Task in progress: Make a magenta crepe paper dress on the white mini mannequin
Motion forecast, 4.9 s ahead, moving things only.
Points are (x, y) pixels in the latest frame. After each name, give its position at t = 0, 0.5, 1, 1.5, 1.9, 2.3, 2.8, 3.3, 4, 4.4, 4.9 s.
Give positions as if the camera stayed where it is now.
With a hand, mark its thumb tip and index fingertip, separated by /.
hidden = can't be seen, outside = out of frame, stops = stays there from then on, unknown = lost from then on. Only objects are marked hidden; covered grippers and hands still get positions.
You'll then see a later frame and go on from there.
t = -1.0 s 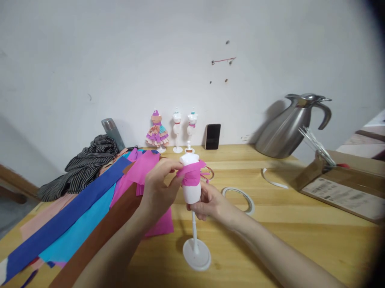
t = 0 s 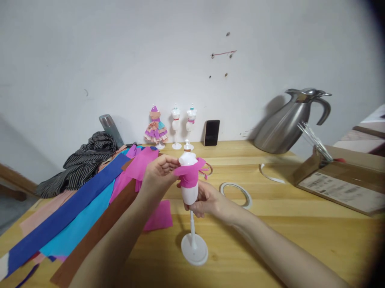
white mini mannequin with magenta paper bodice: (190, 194) (191, 200) (200, 212) (209, 208) (198, 198) (193, 192) (196, 180) (196, 177) (193, 181) (190, 182) (188, 187)
left hand: (190, 171)/(179, 165) (192, 173)/(181, 169) (197, 182)/(182, 165) (197, 179)/(179, 151) (192, 175)/(181, 165) (183, 166)/(180, 168) (189, 176)/(193, 178) (192, 171)/(187, 165) (190, 170)/(185, 173) (188, 171)/(180, 175) (190, 177)/(183, 172)
right hand: (188, 211)/(186, 196) (194, 219)/(183, 203) (205, 234)/(181, 208) (220, 228)/(195, 210) (203, 215)/(196, 205) (194, 204)/(188, 189) (190, 190)/(191, 174) (193, 186)/(195, 175) (194, 187)/(198, 180) (191, 190)/(194, 179) (202, 178)/(200, 171)

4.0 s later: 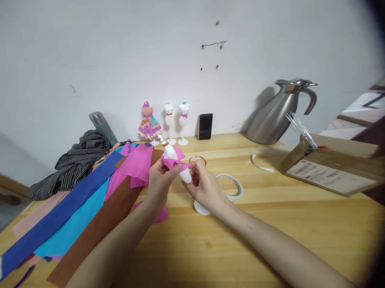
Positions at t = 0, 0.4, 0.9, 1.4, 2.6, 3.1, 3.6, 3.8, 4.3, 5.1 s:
white mini mannequin with magenta paper bodice: (185, 174) (182, 176) (180, 181) (186, 178) (186, 177) (183, 176) (186, 177) (186, 177) (185, 177) (180, 176)
left hand: (182, 164)/(177, 167) (180, 165)/(172, 169) (181, 171)/(175, 166) (192, 176)/(188, 170) (186, 173)/(184, 158) (184, 168)/(184, 161) (187, 169)/(188, 170) (187, 169)/(188, 170) (188, 169)/(190, 169) (182, 164)/(177, 153)
right hand: (187, 180)/(190, 173) (184, 183)/(186, 173) (193, 171)/(191, 164) (196, 181)/(201, 183) (198, 164)/(200, 158) (195, 169)/(200, 173) (199, 167)/(200, 166) (198, 169)/(198, 170) (198, 174)/(190, 170) (196, 178)/(188, 175)

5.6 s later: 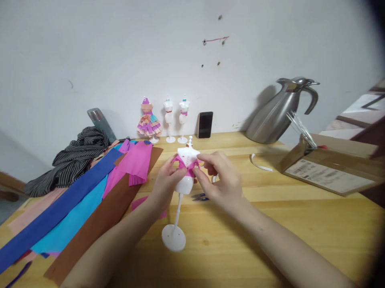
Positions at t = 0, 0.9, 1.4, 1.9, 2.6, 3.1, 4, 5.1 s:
white mini mannequin with magenta paper bodice: (184, 185) (181, 186) (183, 184) (184, 180) (190, 183) (179, 169) (175, 177) (179, 188)
left hand: (191, 168)/(188, 155) (180, 166)/(185, 163) (182, 166)/(186, 166) (186, 163)/(181, 150) (190, 195)/(188, 187) (184, 173)/(171, 147) (178, 165)/(176, 163) (182, 173)/(180, 172)
right hand: (198, 167)/(196, 161) outside unknown

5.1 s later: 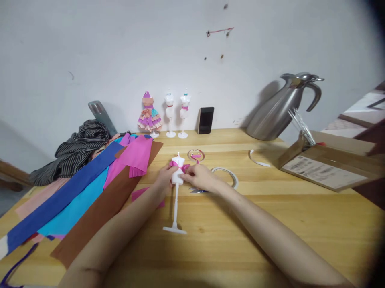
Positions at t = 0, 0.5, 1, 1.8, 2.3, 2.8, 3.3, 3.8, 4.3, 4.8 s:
white mini mannequin with magenta paper bodice: (177, 180) (177, 177) (179, 176) (180, 168) (176, 179) (179, 180) stops
white tape roll: (224, 179) (224, 179) (224, 179) (224, 179) (224, 179) (227, 182) (223, 142) (216, 141) (210, 145) (199, 158)
right hand: (181, 176)/(189, 183) (174, 185)/(184, 189) (180, 185)/(184, 190) (186, 173)/(189, 179) (178, 185)/(183, 191) (212, 180)/(220, 182) (223, 140)/(227, 150) (221, 134)/(220, 146) (215, 137)/(216, 150) (203, 143)/(202, 156)

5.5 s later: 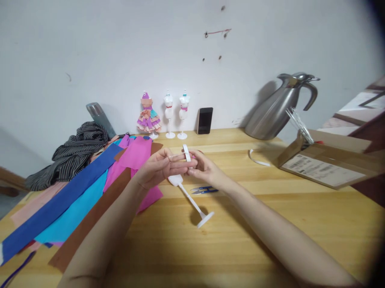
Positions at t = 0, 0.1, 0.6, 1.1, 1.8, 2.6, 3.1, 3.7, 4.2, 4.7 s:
white tape roll: (187, 155) (188, 160) (197, 160) (203, 159) (179, 147) (182, 149) (189, 151) stops
blue thread snips: (205, 190) (205, 190) (205, 190) (205, 190) (205, 190) (203, 163) (201, 165) stops
left hand: (174, 158)/(170, 160) (175, 156)/(169, 160) (171, 167)/(164, 169) (182, 166)/(176, 169) (168, 153)/(164, 155) (175, 155)/(171, 157) (181, 161)/(178, 163) (183, 163)/(180, 165) (179, 163)/(177, 164) (179, 163)/(174, 164)
right hand: (187, 171)/(181, 152) (189, 170)/(180, 157) (203, 154)/(208, 164) (228, 140)/(219, 160) (212, 187)/(211, 180) (199, 162)/(196, 161) (194, 156)/(190, 166) (193, 153)/(190, 164) stops

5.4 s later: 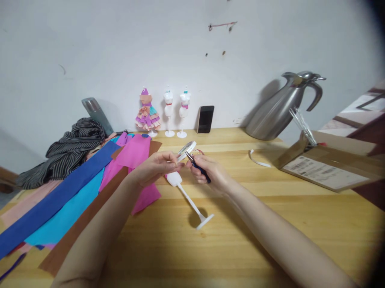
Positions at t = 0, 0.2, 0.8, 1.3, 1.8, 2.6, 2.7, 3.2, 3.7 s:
white mini mannequin with magenta paper bodice: (177, 182) (177, 182) (177, 182) (177, 182) (177, 182) (177, 182) (177, 182) (176, 184) (186, 194)
white tape roll: (186, 150) (187, 152) (184, 156) (179, 155) (186, 166) (216, 169) stops
blue thread snips: (199, 167) (198, 168) (198, 168) (210, 188) (207, 195) stops
left hand: (179, 168)/(174, 168) (180, 169)/(174, 169) (179, 169)/(174, 171) (171, 168)/(166, 169) (173, 179)/(170, 181) (167, 156)/(162, 159) (167, 156)/(163, 159) (168, 156)/(163, 159) (163, 179)/(161, 184)
right hand: (190, 157)/(189, 167) (190, 158)/(188, 167) (189, 158)/(190, 169) (202, 188)/(212, 190) (205, 171)/(200, 170) unknown

